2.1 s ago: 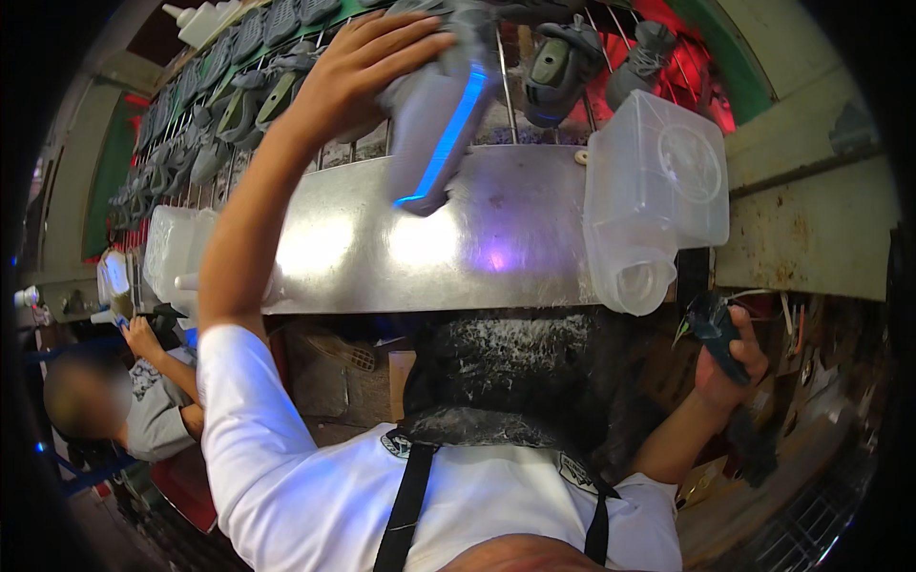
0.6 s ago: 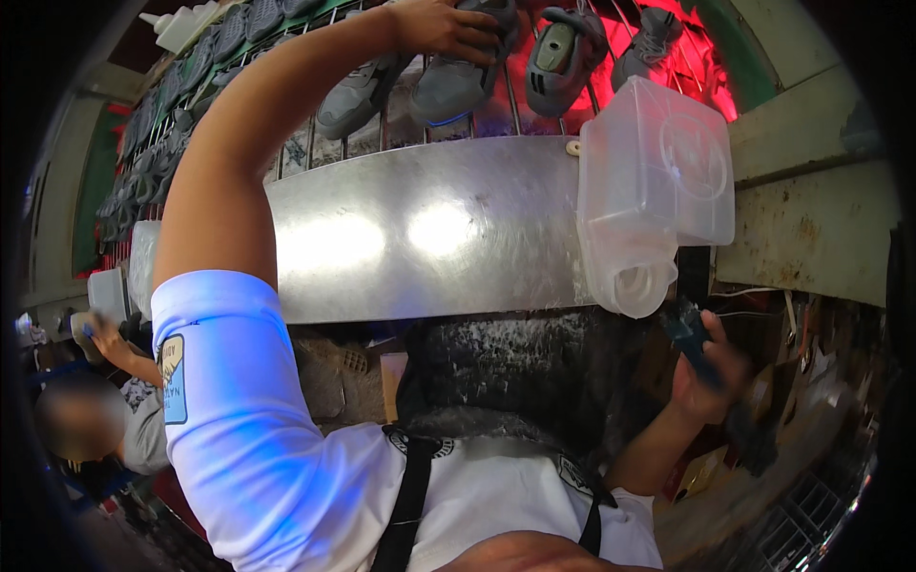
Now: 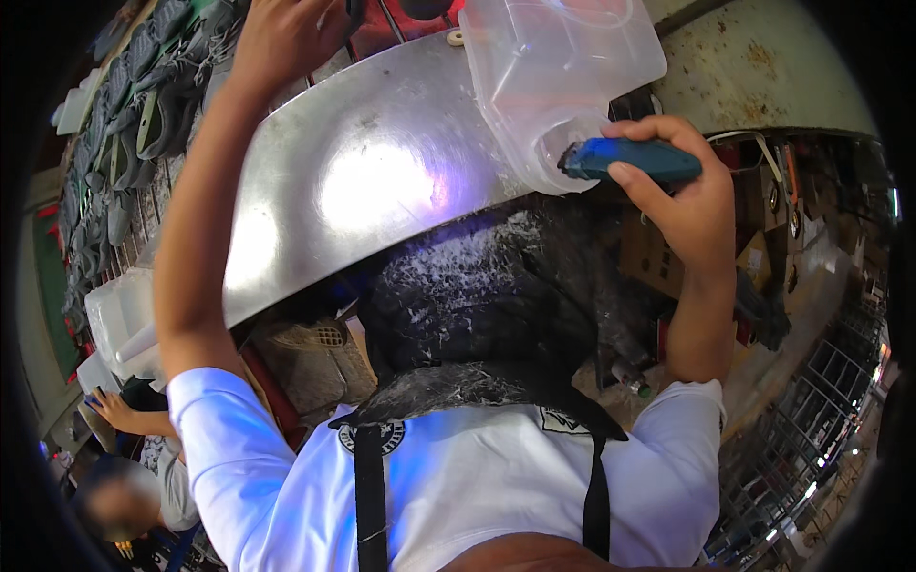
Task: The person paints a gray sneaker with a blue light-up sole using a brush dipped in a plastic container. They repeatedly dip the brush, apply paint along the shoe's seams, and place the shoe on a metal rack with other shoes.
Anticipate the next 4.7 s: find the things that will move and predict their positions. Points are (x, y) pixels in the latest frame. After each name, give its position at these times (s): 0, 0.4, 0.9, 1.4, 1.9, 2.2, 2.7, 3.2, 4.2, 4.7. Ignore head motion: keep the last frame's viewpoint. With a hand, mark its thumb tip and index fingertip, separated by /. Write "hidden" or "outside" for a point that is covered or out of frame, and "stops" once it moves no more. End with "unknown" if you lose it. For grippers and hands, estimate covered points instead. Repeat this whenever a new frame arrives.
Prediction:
teal-handled brush: (630, 159) (583, 167) (600, 156) (617, 185) (608, 165) (606, 147) (594, 137) stops
gray sneaker with thick sole: hidden hidden outside outside outside outside outside outside (165, 143) (187, 267)
left hand: (333, 5)/outside (540, 86)/(562, 43) (575, 87)/(589, 54) (518, 136)/(516, 76) (376, 183)/(363, 145) (379, 181)/(368, 143) unknown
right hand: (615, 169)/(626, 137) (593, 180)/(574, 158) (634, 173)/(618, 159) (613, 177)/(619, 154) (619, 179)/(621, 133) (607, 152)/(631, 87) outside outside outside outside

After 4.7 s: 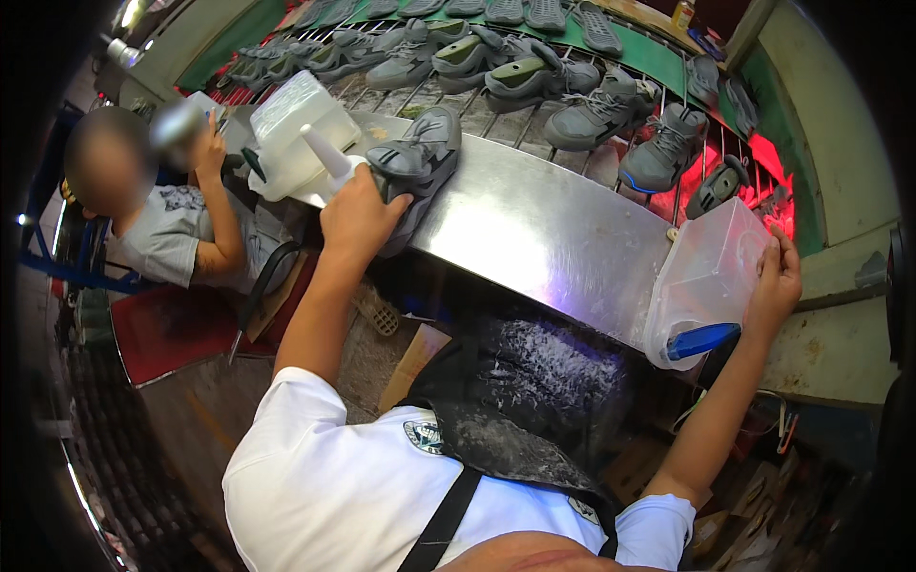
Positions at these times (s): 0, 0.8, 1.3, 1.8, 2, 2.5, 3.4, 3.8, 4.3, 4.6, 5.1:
gray sneaker with thick sole: (415, 172) (387, 169) stops
gray sneaker with glowing blue line: (472, 60) (472, 60) (472, 60) (472, 60) (472, 60) (472, 60) (482, 70) (516, 51) (568, 176) (579, 206) (567, 187)
left hand: (407, 197)/(368, 184) (539, 238)/(543, 204) (644, 255)/(661, 228) (650, 236)/(660, 203) (553, 217)/(559, 196) (603, 163)/(608, 149) (490, 70)/(510, 47) outside (531, 230)/(538, 168) (603, 297)/(576, 68) (559, 256)/(565, 166)
right hand: (772, 237)/(771, 224) (767, 242)/(770, 227) (772, 262)/(776, 241) (773, 276)/(774, 260) (770, 280)/(771, 262) (772, 255)/(773, 242) (767, 261)/(770, 244) (786, 270)/(784, 247) (690, 349)/(710, 317) (697, 344)/(706, 348) (704, 341)/(708, 336)

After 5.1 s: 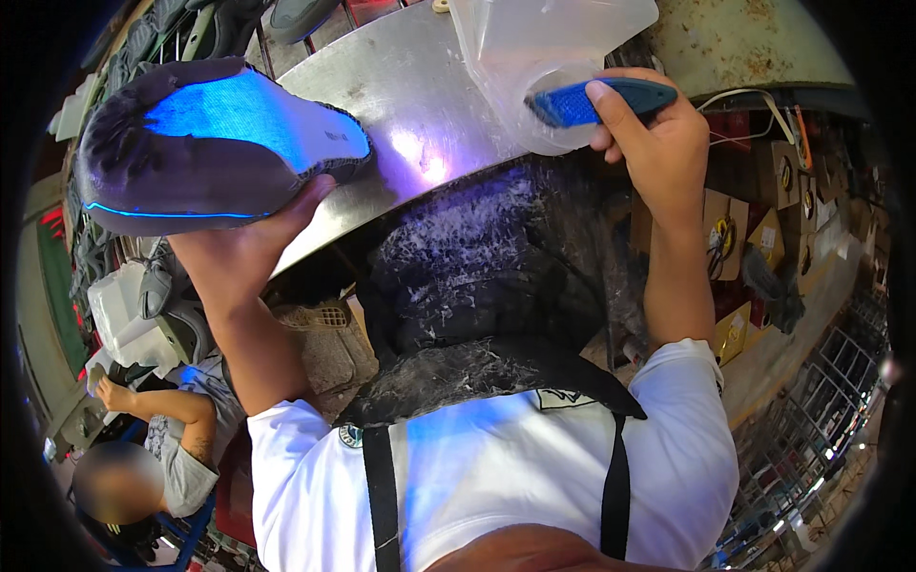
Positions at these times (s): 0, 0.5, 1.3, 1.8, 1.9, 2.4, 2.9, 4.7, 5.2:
teal-handled brush: (601, 102) (598, 100) (438, 157) (441, 191) (418, 196) (434, 200) (437, 167) (474, 290) (490, 341)
gray sneaker with glowing blue line: (222, 150) (231, 163) (349, 250) (350, 253) (348, 253) (349, 250) (350, 251) (355, 250) (366, 248)
left hand: (313, 187)/(221, 121) (346, 189)/(285, 111) (356, 264)/(298, 290) (356, 259)/(300, 308) (361, 257)/(298, 303) (361, 261)/(302, 306) (364, 268)/(306, 312) (346, 270)/(327, 273) (343, 244)/(331, 238)
right hand: (594, 92)/(595, 79) (592, 95)/(592, 87) (491, 157)/(447, 158) (466, 215)/(455, 188) (445, 219)/(432, 181) (444, 213)/(429, 187) (434, 186)/(435, 159) (498, 300)/(476, 260) (508, 358)/(499, 311)

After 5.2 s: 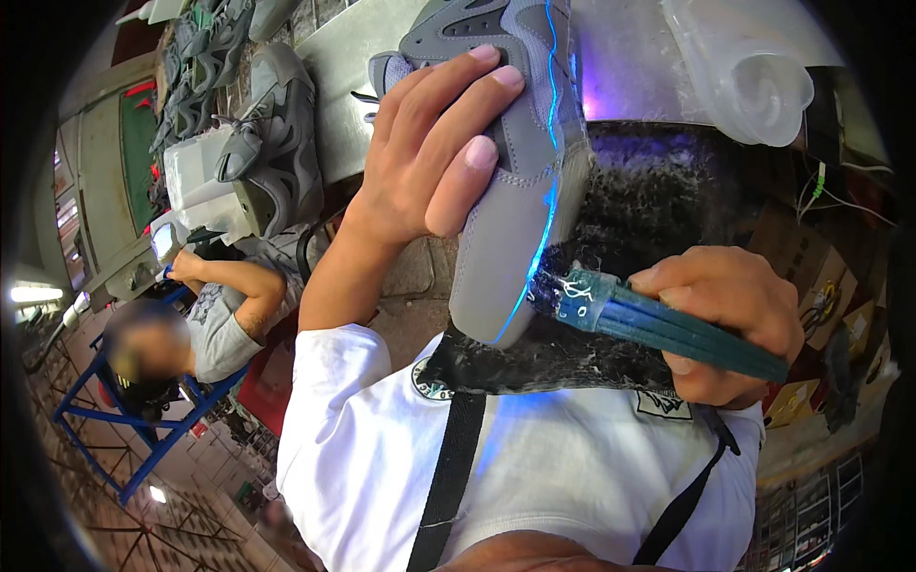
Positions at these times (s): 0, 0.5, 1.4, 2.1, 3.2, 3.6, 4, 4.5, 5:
teal-handled brush: (658, 323) (658, 408) hidden hidden (714, 66) (697, 94) (716, 40) (822, 87) (794, 119)
gray sneaker with glowing blue line: (508, 157) (541, 142) (689, 25) outside outside outside outside outside (375, 33)
left hand: (493, 140)/(491, 123) (520, 108)/(521, 50) (572, 61)/outside (503, 106)/outside unknown
right hand: (660, 349)/(672, 290) (653, 455)/(699, 385) unknown

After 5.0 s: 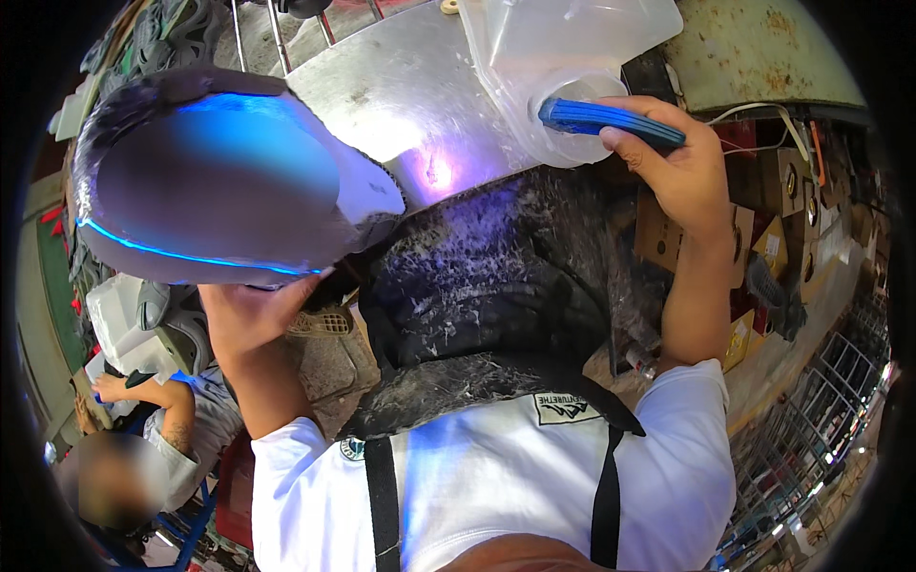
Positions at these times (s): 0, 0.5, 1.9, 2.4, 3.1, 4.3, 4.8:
teal-handled brush: (611, 123) (587, 169) (558, 237) (551, 279) (592, 251) (711, 106) (689, 96)
gray sneaker with glowing blue line: (236, 179) (360, 206) (365, 219) (376, 209) (388, 208) (354, 155) (353, 206)
left hand: (311, 268)/(255, 207) (306, 255)/(289, 109) (317, 258)/(313, 103) (322, 233)/(309, 90) (319, 201)/(320, 95) (278, 198)/(350, 176) (330, 271)/(417, 286)
right hand: (612, 128)/(611, 104) (634, 150)/(592, 132) (574, 271)/(556, 203) (567, 305)/(554, 236) (614, 297)/(576, 218) (627, 127)/(508, 65) (595, 73)/(488, 25)

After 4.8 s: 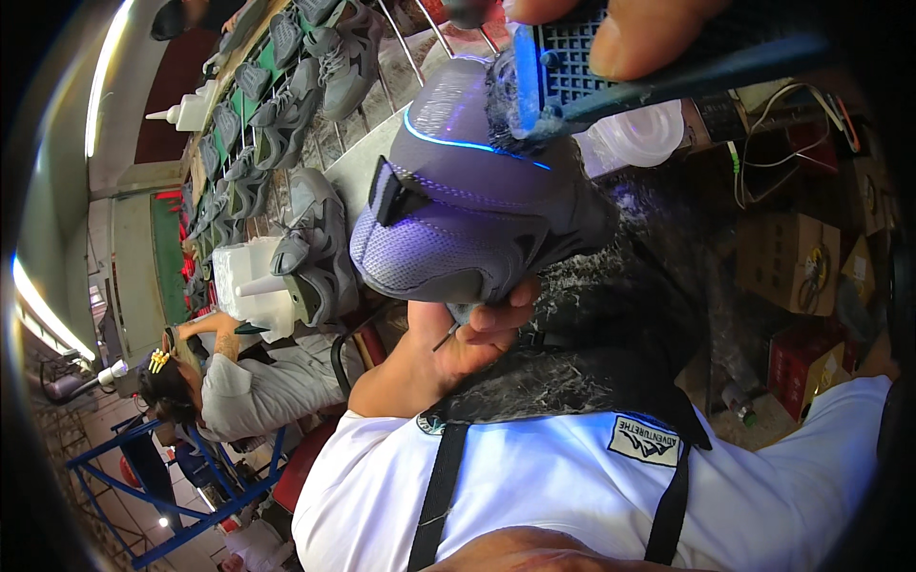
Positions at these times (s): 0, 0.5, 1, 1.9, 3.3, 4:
teal-handled brush: (658, 69) (661, 92) (681, 124) outside outside outside
gray sneaker with glowing blue line: (479, 186) (493, 199) (487, 206) (383, 45) (374, 23) (374, 23)
left hand: (457, 230)/(523, 246) (500, 246)/(560, 263) (473, 249)/(564, 249) (363, 39)/outside (505, 152)/(500, 159) (435, 128)/(418, 127)
right hand: (599, 69)/(541, 53) (685, 133)/(638, 104) (711, 136)/(683, 128) outside outside outside

